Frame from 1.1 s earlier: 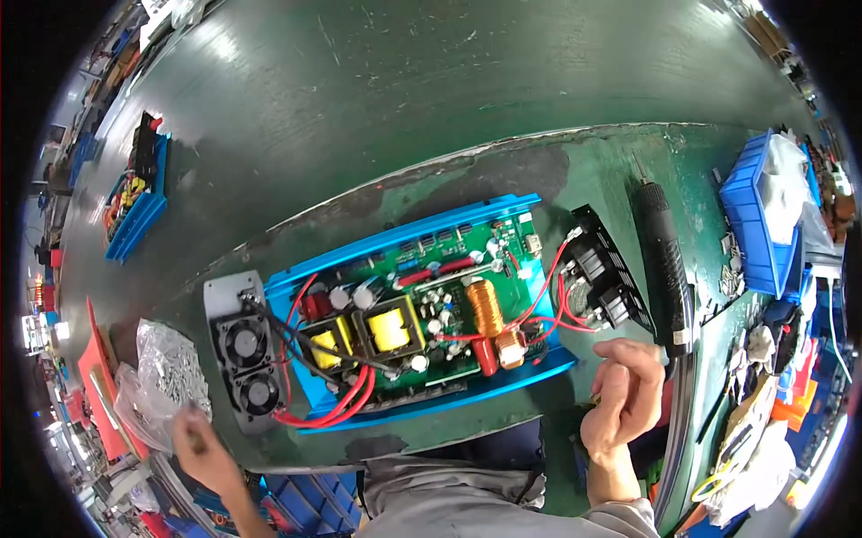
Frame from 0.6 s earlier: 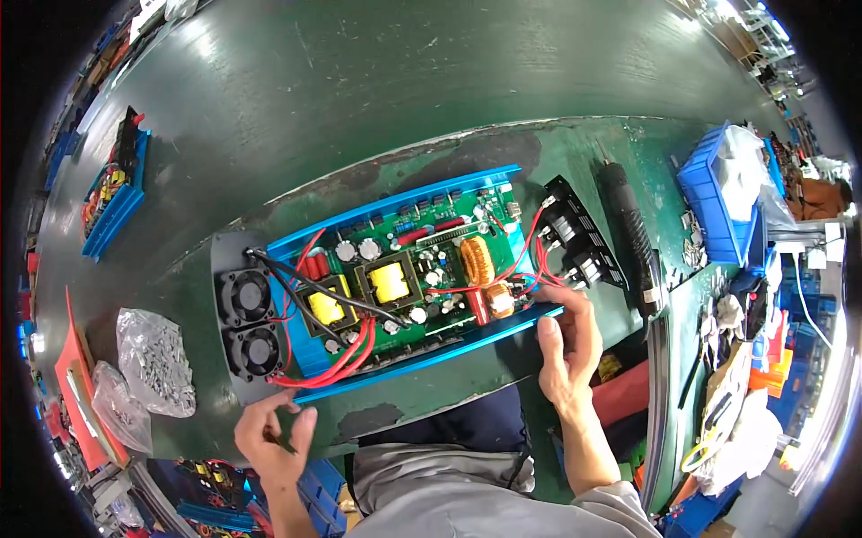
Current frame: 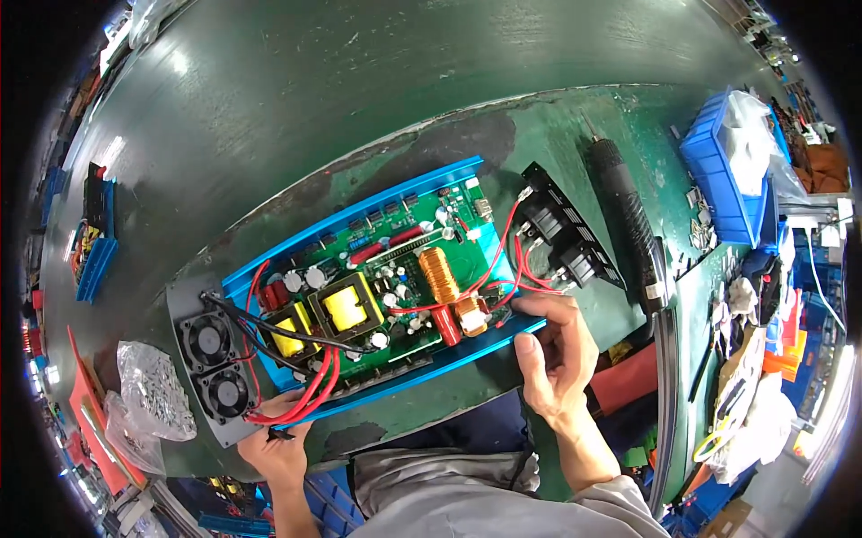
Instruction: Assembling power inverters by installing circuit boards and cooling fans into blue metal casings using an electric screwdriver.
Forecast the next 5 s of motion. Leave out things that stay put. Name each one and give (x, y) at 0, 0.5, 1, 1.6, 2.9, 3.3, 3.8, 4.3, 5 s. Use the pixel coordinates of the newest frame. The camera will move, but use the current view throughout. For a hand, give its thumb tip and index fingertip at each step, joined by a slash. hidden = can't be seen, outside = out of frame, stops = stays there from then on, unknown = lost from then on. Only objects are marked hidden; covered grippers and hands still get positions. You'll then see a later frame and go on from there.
black electric screwdriver: (628, 215) (628, 215) (628, 215) (628, 215) (628, 215) (626, 255) (534, 427) (446, 435) (456, 439)
metal tweezers: hidden hidden hidden hidden (340, 443) (374, 434) (331, 387) (315, 373) (322, 384)
left hand: (305, 412)/(285, 401) (272, 429)/(253, 421) (166, 400)/(156, 400) (241, 460)/(227, 448) (350, 429)/(337, 431) (383, 417)/(375, 414) (358, 367)/(353, 365) (339, 364)/(328, 349) (346, 371)/(341, 369)
right hand: (516, 334)/(526, 305) (511, 337)/(519, 308) (536, 340)/(551, 308) (405, 486)/(393, 467) (634, 320)/(659, 296) (625, 321)/(660, 288) (488, 482)/(502, 458) (474, 470)/(463, 445) (499, 445)/(446, 457)

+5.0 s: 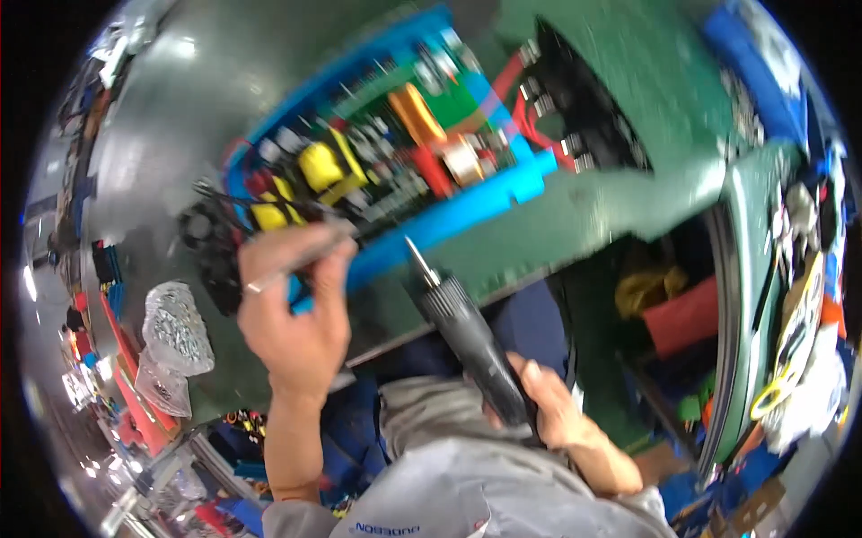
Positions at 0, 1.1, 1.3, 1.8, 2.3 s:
black electric screwdriver: (478, 350) (487, 362) (490, 363) stops
metal tweezers: (303, 258) (336, 303) (336, 320) (380, 299) (403, 313)
left hand: (334, 246)/(322, 238) (367, 278)/(342, 254) (369, 284)/(361, 252) (373, 291)/(358, 245) (382, 285)/(384, 245)
right hand: (529, 359)/(471, 377) (551, 409)/(483, 415) (520, 422)/(484, 405) (553, 370)/(475, 400) (542, 365)/(478, 382)

